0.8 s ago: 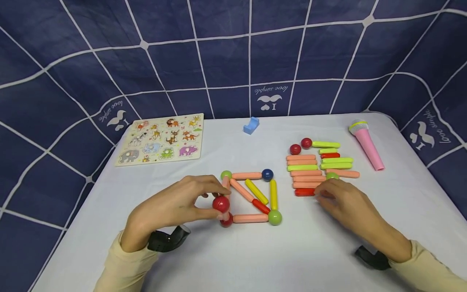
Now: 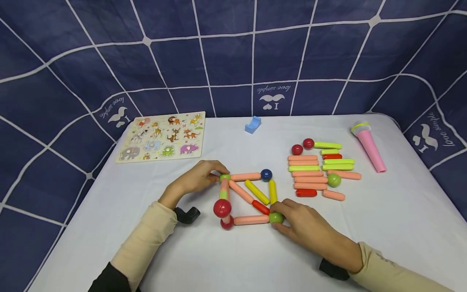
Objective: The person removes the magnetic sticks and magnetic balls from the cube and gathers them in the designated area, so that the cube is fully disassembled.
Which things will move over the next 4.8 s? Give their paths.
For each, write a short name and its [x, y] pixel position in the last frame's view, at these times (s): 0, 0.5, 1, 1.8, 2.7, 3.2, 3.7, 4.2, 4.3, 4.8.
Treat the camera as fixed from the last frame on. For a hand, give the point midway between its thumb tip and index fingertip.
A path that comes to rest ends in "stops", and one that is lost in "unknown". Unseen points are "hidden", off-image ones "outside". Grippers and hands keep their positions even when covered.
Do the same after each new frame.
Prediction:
red magnetic ball: [223, 208] [225, 216] [261, 213] [275, 203] [295, 193] [349, 174] [350, 183] [349, 185] stops
short lime magnetic stick: [224, 195] [223, 201] [244, 211] [257, 210] [264, 211] [263, 210] stops
long pink magnetic stick: [225, 185] [221, 190] [228, 209] hidden hidden hidden hidden hidden [243, 216] [237, 221]
long pink magnetic stick: [226, 219] [228, 227] [259, 227] [273, 216] [276, 211] [276, 210] [276, 211] [274, 214] stops
red magnetic ball: [227, 224] [228, 231] [258, 231] [270, 224] stops
long pink magnetic stick: hidden hidden [237, 220] hidden hidden hidden hidden hidden hidden [248, 226]
long pink magnetic stick: [252, 220] [252, 225] [273, 202] [272, 195] stops
green magnetic ball: [225, 178] [221, 184] [215, 207] hidden hidden hidden hidden hidden hidden [221, 227]
left hand: [221, 178] [216, 184] [210, 211] [272, 215] [279, 218] [276, 215] [271, 219] [262, 223] [258, 220] [219, 227]
right hand: [270, 224] [273, 224] [274, 193] [275, 195] [289, 196] [345, 177] [350, 186] [350, 187] [350, 188] [309, 184]

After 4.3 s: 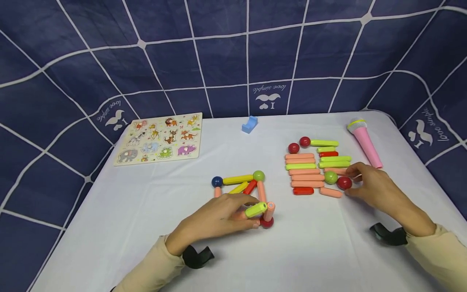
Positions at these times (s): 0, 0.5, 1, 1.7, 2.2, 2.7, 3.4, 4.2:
short lime magnetic stick: [256, 209] [256, 209] [249, 215] [260, 203] [349, 167] [360, 178] stops
long pink magnetic stick: [240, 216] [234, 221] [234, 221] [234, 221] [234, 221] [234, 221] [234, 221] [227, 226]
left hand: [255, 219] [216, 227] [217, 231] stops
right hand: [347, 185] [305, 183] [247, 221] [255, 210] [336, 172] [357, 180] [338, 180] [230, 233]

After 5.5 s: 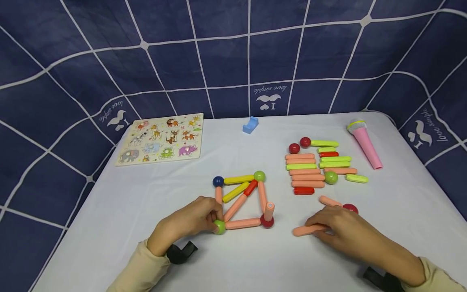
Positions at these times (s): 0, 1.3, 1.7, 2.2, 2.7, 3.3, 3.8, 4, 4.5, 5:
short pink magnetic stick: [330, 202] [331, 188] [331, 188] [333, 192] stops
red magnetic ball: [350, 209] [347, 185] [347, 185] [350, 190] stops
long pink magnetic stick: [309, 230] [327, 200] [327, 200] [331, 198] stops
long pink magnetic stick: [269, 212] [269, 212] [269, 212] [269, 212] [270, 210] [296, 209] [326, 209] [333, 207] [332, 207] [336, 207]
right hand: [307, 237] [330, 201] [327, 201] [279, 219] [265, 225] [299, 216] [336, 211] [347, 212] [340, 216] [273, 225]

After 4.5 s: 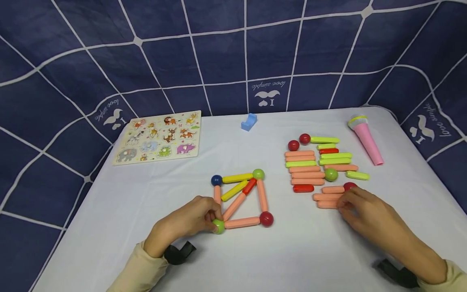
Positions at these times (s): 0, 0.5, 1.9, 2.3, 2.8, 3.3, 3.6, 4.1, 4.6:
red magnetic ball: [266, 219] [266, 219] [276, 217] [309, 193] [349, 153] [345, 146] stops
long pink magnetic stick: [242, 222] [242, 222] [242, 222] [242, 222] [242, 222] [242, 222] [242, 222] [242, 222] [230, 227]
right hand: [340, 214] [272, 224] [267, 222] [305, 196] [347, 152] [344, 145] [346, 143] [284, 183] [230, 234]

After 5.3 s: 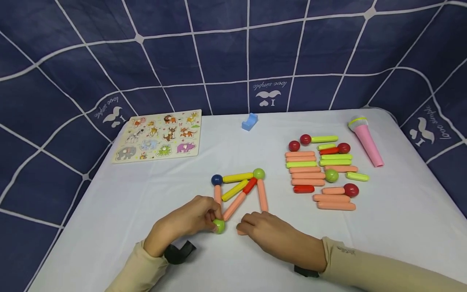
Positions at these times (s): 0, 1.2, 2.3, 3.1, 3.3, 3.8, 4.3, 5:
long pink magnetic stick: [242, 232] [313, 211] [328, 212] stops
long pink magnetic stick: [262, 195] [262, 195] [262, 185] [272, 207] [281, 224] [310, 221] [315, 217] [330, 219]
left hand: [214, 231] [215, 231] [215, 232] [215, 231] [215, 231] [215, 231] [216, 232] [212, 182]
right hand: [242, 237] [314, 219] [264, 190] [268, 210] [277, 227] [308, 227] [319, 228] [272, 239]

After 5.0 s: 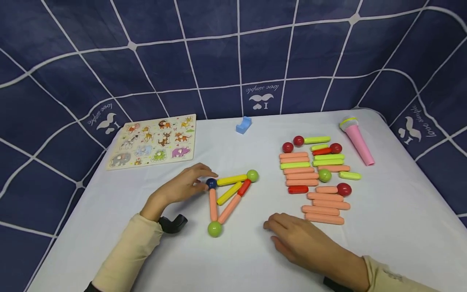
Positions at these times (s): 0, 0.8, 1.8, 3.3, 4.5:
magnetic stick-and-ball structure: [228, 196] [228, 203] [234, 207] stops
green magnetic ball: [215, 229] [244, 234] hidden [340, 176] [338, 175]
left hand: [208, 185] [204, 208] [219, 228] stops
right hand: [268, 239] [237, 249] [260, 230] [339, 177] [261, 212]

